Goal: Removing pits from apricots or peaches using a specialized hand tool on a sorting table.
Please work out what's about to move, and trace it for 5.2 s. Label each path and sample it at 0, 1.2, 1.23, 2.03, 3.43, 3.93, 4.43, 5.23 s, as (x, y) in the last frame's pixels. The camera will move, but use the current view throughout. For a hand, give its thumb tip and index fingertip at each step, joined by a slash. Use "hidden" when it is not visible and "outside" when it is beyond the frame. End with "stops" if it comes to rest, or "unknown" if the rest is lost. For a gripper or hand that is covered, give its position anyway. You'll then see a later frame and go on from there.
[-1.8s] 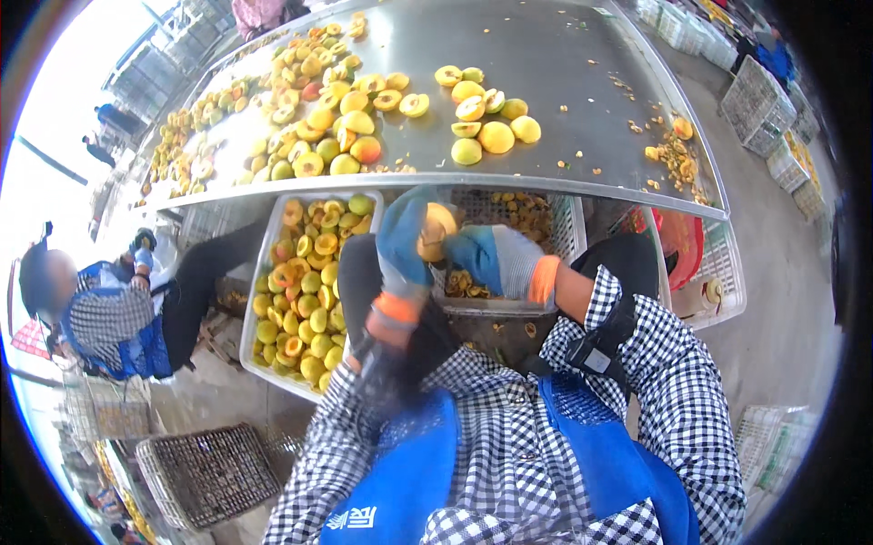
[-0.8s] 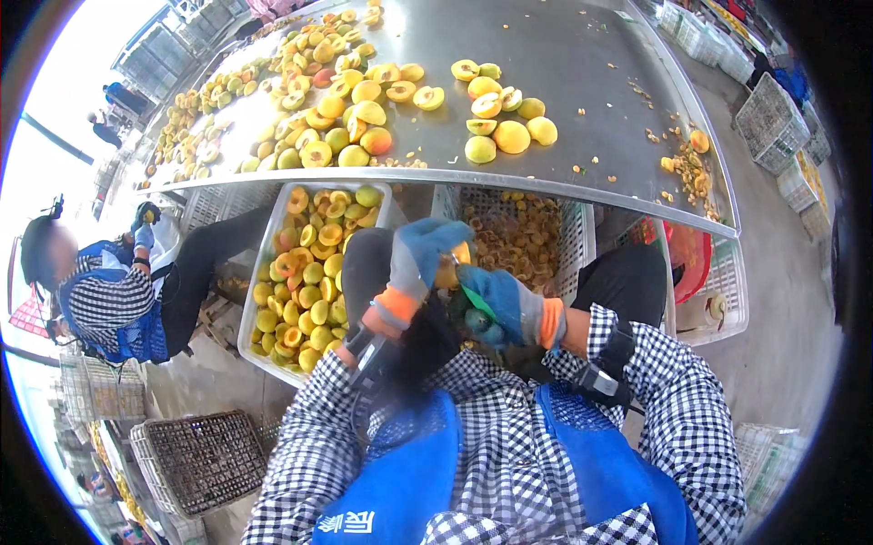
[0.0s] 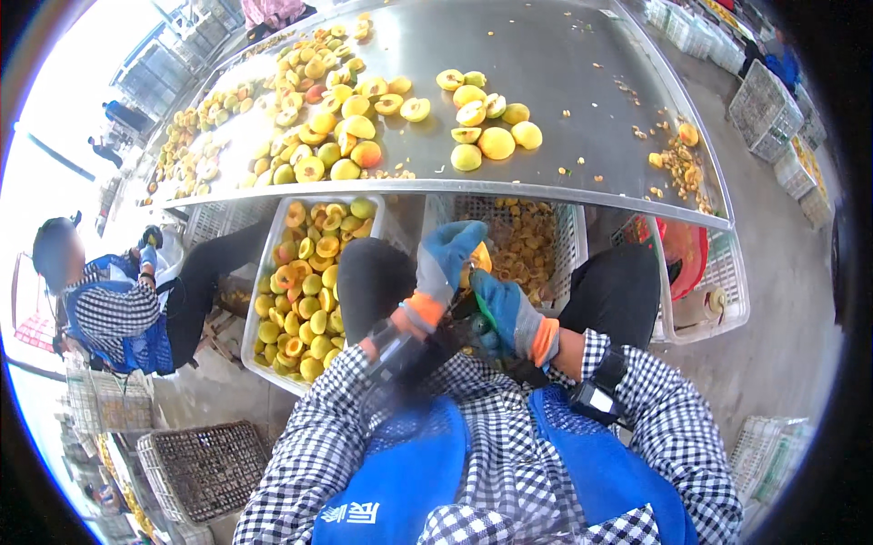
green-handled pitting tool: (480, 300) (478, 308) (475, 306) (448, 298) (509, 282) (514, 293) (471, 291) (471, 191)
yellow-orange peach half: (476, 263) (472, 273) (471, 270) (453, 254) hidden hidden hidden hidden
yellow-orange peach half: (468, 95) (468, 95) (468, 95) (468, 95) (468, 95) (468, 95) (468, 95) (438, 169)
left hand: (477, 231)/(484, 230) (471, 256)/(482, 248) (469, 254)/(480, 246) (446, 227)/(467, 232) (289, 336)/(275, 326) (300, 320)/(282, 306) (387, 118)/(397, 96) (411, 136)/(441, 136)
right hand: (470, 297)/(466, 291) (457, 285)/(463, 315) (456, 280)/(460, 311) (434, 266)/(434, 309) (506, 296)/(515, 298) (514, 312)/(512, 307) (467, 299)/(479, 298) (479, 205)/(484, 207)

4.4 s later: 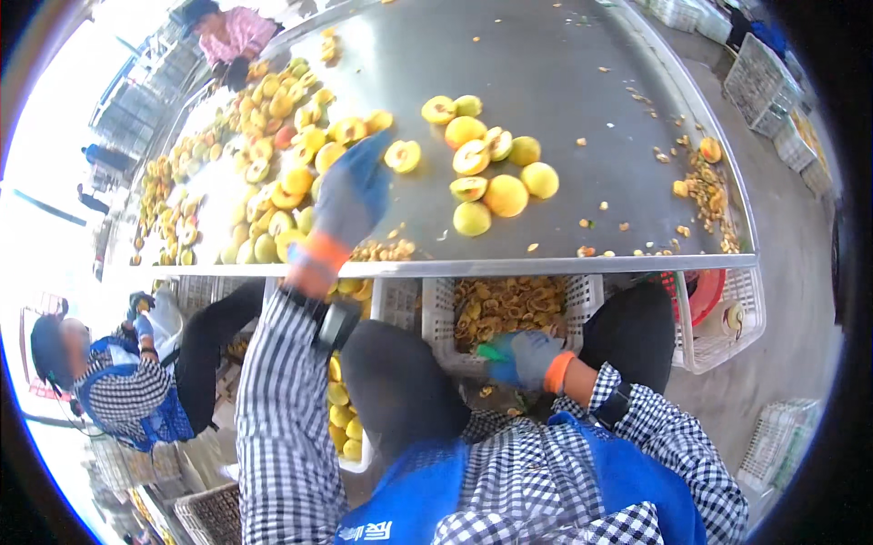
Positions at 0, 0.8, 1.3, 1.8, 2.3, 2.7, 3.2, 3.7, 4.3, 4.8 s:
green-handled pitting tool: (487, 352) (485, 291) (471, 316) (464, 347) (497, 402) (510, 382) (540, 334) (513, 362) (541, 262) (501, 354)
yellow-orange peach half: (465, 132) (442, 256) (443, 301) (454, 322) (492, 367) (517, 335) (300, 316) hidden hidden hidden
yellow-green peach half: (468, 188) (468, 188) (468, 188) (468, 188) (468, 188) (468, 188) (468, 188) (468, 188) (487, 261) (469, 333)
left hand: (371, 178)/(379, 149) (405, 226)/(441, 209) (425, 294)/(430, 261) (447, 308)/(446, 284) (491, 359)/(502, 346) (512, 309)/(517, 304) (323, 318)/(303, 297) (413, 223)/(400, 200) (483, 256)/(497, 253) (447, 313)/(481, 307)
right hand: (485, 365)/(495, 354) (496, 313)/(500, 300) (471, 337)/(481, 311) (459, 368)/(452, 349) (487, 428)/(469, 389) (516, 362)/(497, 398) (532, 311)/(516, 347) (501, 339)/(495, 359) (521, 296)/(523, 262) (493, 376)/(505, 347)

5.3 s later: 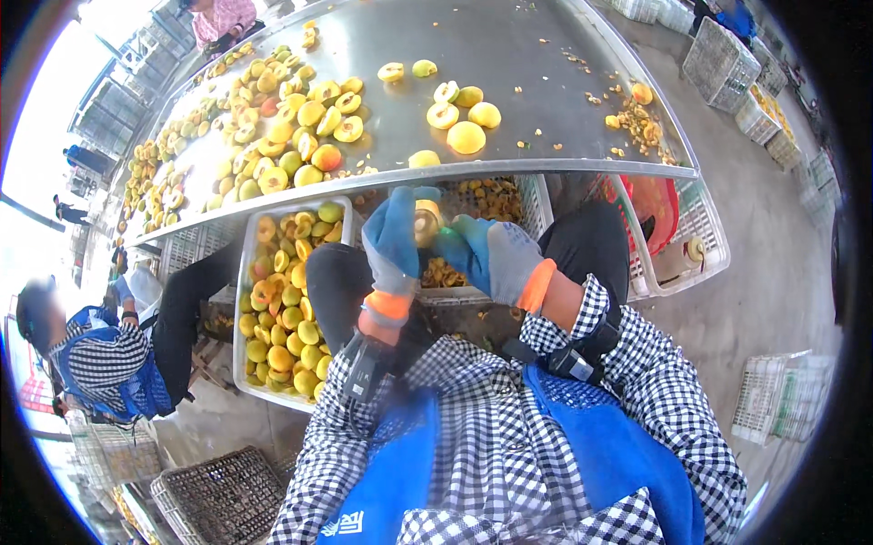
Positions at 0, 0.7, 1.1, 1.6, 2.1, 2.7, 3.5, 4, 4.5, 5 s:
green-handled pitting tool: (443, 232) (448, 250) (457, 252) (460, 259) (463, 252) (465, 257) (492, 234) (468, 252) (471, 316) (476, 316)
yellow-green peach half: (424, 222) (426, 248) (436, 243) (438, 245) (446, 231) (447, 248) (475, 217) (453, 239) (449, 280) (457, 274)
left hand: (432, 218)/(424, 195) (441, 247)/(448, 231) (415, 228)/(441, 210) (413, 220)/(435, 206) (423, 212)/(442, 197) (447, 212)/(465, 224) (457, 183)/(487, 189) (454, 211)/(469, 217) (462, 243)/(468, 258) (458, 230)/(471, 244)
right hand: (444, 248)/(458, 238) (448, 261)/(461, 254) (453, 266)/(470, 262) (454, 274)/(462, 259) (454, 261)/(457, 260) (452, 276)/(455, 280) (485, 244)/(489, 242) (461, 266)/(459, 263) (455, 300)/(440, 304) (457, 309)/(448, 304)

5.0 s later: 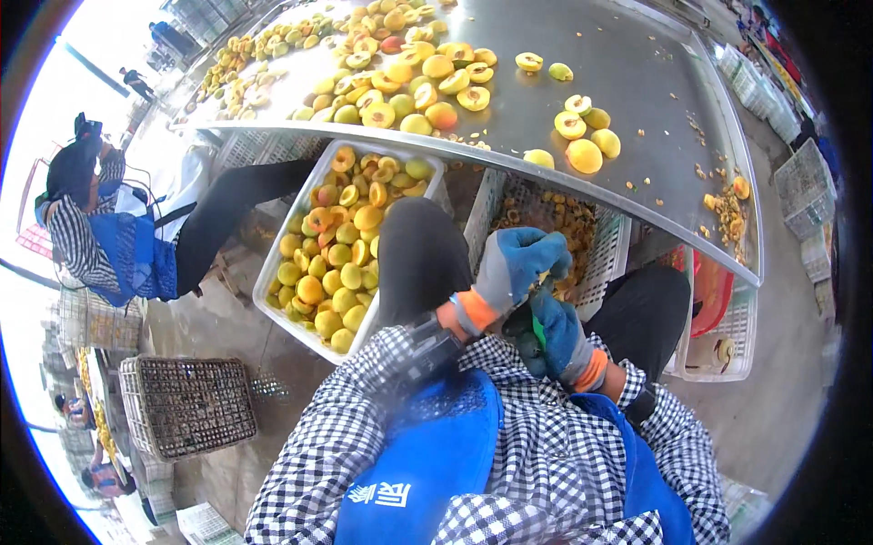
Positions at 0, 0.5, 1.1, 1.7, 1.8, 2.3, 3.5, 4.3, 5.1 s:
green-handled pitting tool: (537, 327) (544, 325) (540, 305) (569, 281) (569, 252) (564, 265) (538, 238) (547, 235) (563, 246)
yellow-green peach half: (540, 281) (538, 289) (528, 238) hidden hidden hidden hidden hidden hidden
yellow-green peach half: (539, 159) (539, 159) (539, 159) (539, 159) (539, 159) hidden (543, 209) (544, 228) (562, 232)
left hand: (560, 240)/(563, 258) (565, 274)/(567, 287) (548, 221)/(554, 226) (308, 279)/(281, 274) (306, 279)/(284, 275) (553, 170)/(546, 149) (529, 173)/(537, 157) (559, 200)/(562, 173) (558, 206)/(570, 191)
right hand: (524, 313)/(516, 304) (545, 298)/(523, 340) (551, 272)/(516, 303) (557, 259)/(555, 272) (557, 258)/(560, 263) (557, 276)/(558, 265) (515, 262)/(520, 236) (549, 253)/(556, 247) (560, 248)/(541, 271)

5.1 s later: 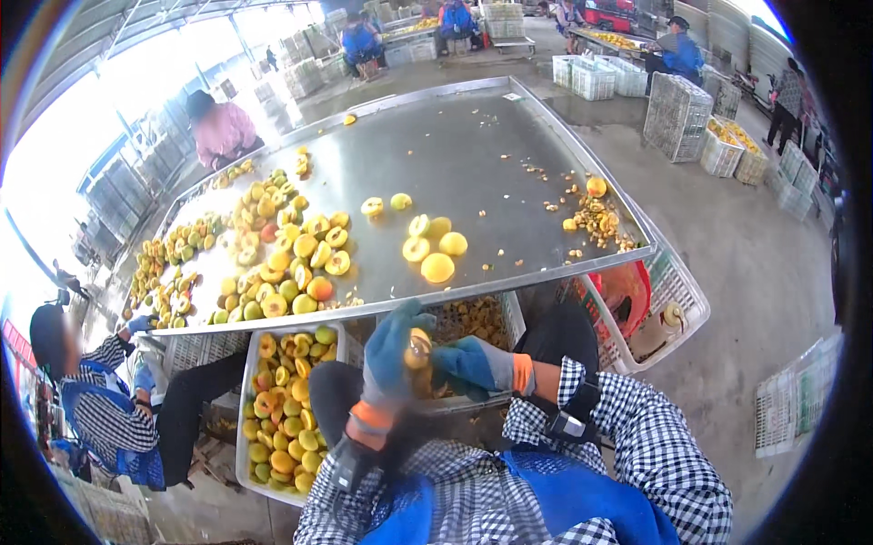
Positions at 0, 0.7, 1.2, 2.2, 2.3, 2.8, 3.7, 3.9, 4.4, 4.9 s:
green-handled pitting tool: (435, 354) (416, 380) (459, 411) (446, 373) (480, 375) (474, 384) (426, 317) (415, 332) (416, 354) (417, 353)
yellow-green peach half: (417, 349) (401, 366) (427, 384) (377, 347) (292, 343) hidden hidden hidden hidden hidden
yellow peach half: (416, 249) (416, 249) (416, 249) (416, 249) (416, 249) (416, 249) (408, 309) (399, 327) (401, 354) (405, 346)
left hand: (411, 329)/(419, 311) (405, 345)/(407, 326) (429, 354)/(441, 358) (374, 320)/(396, 324) (314, 344)/(308, 332) (292, 335)/(286, 342) (420, 304)/(416, 283) (408, 308)/(405, 297) (420, 336)/(417, 332) (426, 334)/(419, 326)
right hand: (429, 358)/(431, 380) (412, 379)/(422, 399) (432, 393)/(428, 409) (444, 356)/(430, 400) (465, 349)/(459, 383) (457, 366)/(450, 379) (425, 320)/(436, 318) (412, 340)/(427, 333) (417, 363)/(422, 359) (416, 365)/(418, 355)

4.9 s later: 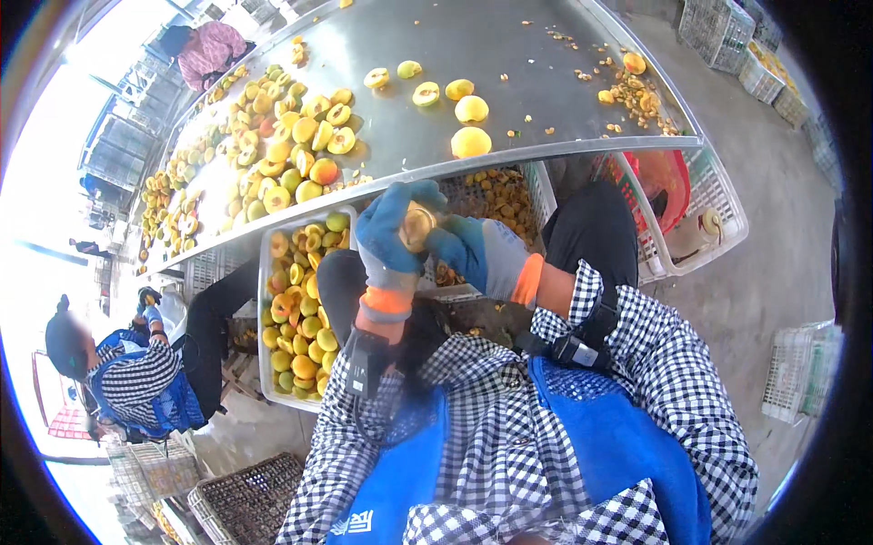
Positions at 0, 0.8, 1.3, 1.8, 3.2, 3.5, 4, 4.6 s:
green-handled pitting tool: (432, 234) (441, 280) (468, 299) (463, 303) (475, 269) (466, 289) (461, 182) (437, 240)
yellow peach half: (416, 226) (425, 255) (442, 271) (444, 277) hidden hidden hidden hidden
pale green peach half: (426, 94) (426, 94) (426, 94) (426, 94) (426, 94) (426, 94) (438, 165) (416, 232)
left hand: (442, 210)/(433, 201) (417, 214)/(435, 223) (448, 228)/(460, 239) (467, 253)/(472, 254) (273, 219)/(266, 218) (426, 96)/(425, 68) (422, 145)/(433, 142) (396, 205)/(419, 189)
right hand: (432, 249)/(435, 237) (435, 282)/(428, 295) (454, 308)/(439, 301) (455, 293)/(442, 310) (466, 283)/(472, 279) (466, 307)/(468, 298) (470, 193)/(469, 193) (434, 250)/(443, 246)

